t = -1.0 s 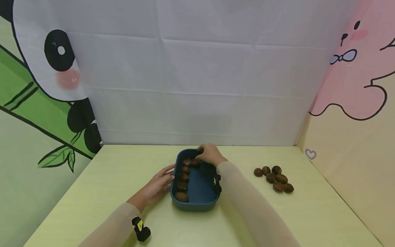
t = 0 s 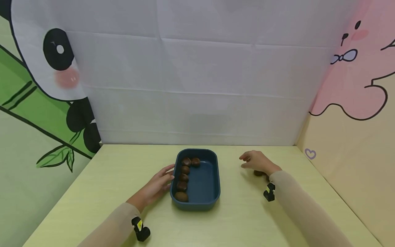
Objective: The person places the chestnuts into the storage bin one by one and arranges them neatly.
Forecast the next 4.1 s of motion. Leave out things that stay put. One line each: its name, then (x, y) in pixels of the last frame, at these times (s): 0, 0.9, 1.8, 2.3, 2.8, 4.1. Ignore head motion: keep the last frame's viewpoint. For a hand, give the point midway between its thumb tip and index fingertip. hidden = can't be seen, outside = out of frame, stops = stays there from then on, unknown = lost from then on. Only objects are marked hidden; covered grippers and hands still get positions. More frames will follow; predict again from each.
brown chestnut: (258, 173) (258, 171) (246, 161) (228, 153) (204, 154) (193, 170)
right hand: (235, 162) (248, 172) (238, 161) (220, 154) (197, 154) (185, 169)

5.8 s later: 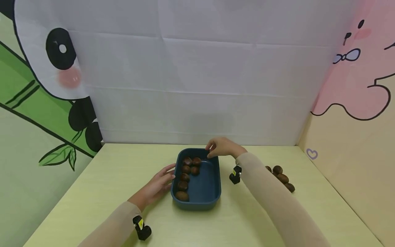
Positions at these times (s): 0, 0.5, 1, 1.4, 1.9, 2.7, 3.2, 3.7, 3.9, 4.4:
brown chestnut: (279, 187) (279, 187) (279, 187) (279, 187) (278, 186) (276, 182) (254, 170) (221, 165) (211, 167) (197, 175)
right hand: (202, 153) (227, 155) (259, 172) (270, 183) (270, 186) (266, 184) (244, 171) (213, 167) (203, 169) (190, 176)

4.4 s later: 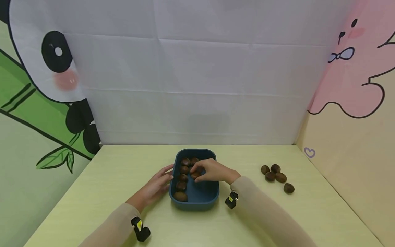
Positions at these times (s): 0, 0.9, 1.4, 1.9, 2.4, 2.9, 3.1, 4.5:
brown chestnut: (270, 176) (270, 176) (270, 176) (270, 176) (270, 176) (269, 176) (269, 176) (228, 164)
right hand: (188, 177) (186, 179) (187, 174) (208, 167) (245, 168) (260, 176) (259, 177) (220, 165)

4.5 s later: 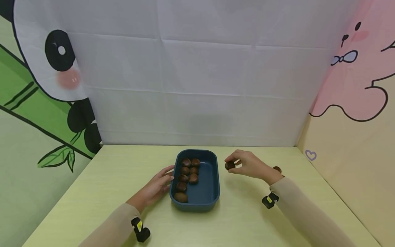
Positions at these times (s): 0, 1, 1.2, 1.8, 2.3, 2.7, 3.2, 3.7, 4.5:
brown chestnut: (230, 165) (194, 186) stops
right hand: (221, 167) (186, 187) (185, 188) (185, 187) (194, 174) (217, 164) (244, 163) (253, 167) (255, 172)

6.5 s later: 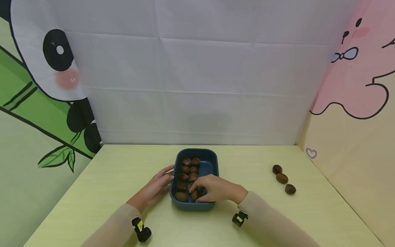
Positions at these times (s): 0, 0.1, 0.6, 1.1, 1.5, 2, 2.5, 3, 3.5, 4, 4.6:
right hand: (188, 197) (188, 198) (187, 199) (187, 198) (187, 197) (203, 185) (233, 181) (264, 179) (278, 185) (279, 189) (273, 188)

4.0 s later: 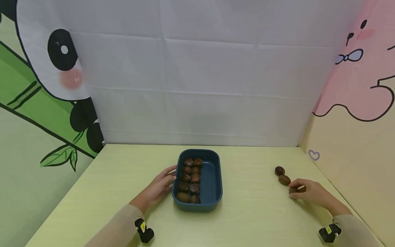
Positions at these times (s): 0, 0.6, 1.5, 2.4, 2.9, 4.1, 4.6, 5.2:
brown chestnut: (293, 191) (286, 191) (247, 174) (215, 167) (207, 171) stops
right hand: (282, 191) (275, 189) (237, 174) (206, 168) (198, 171) (197, 172) (200, 167) (221, 167)

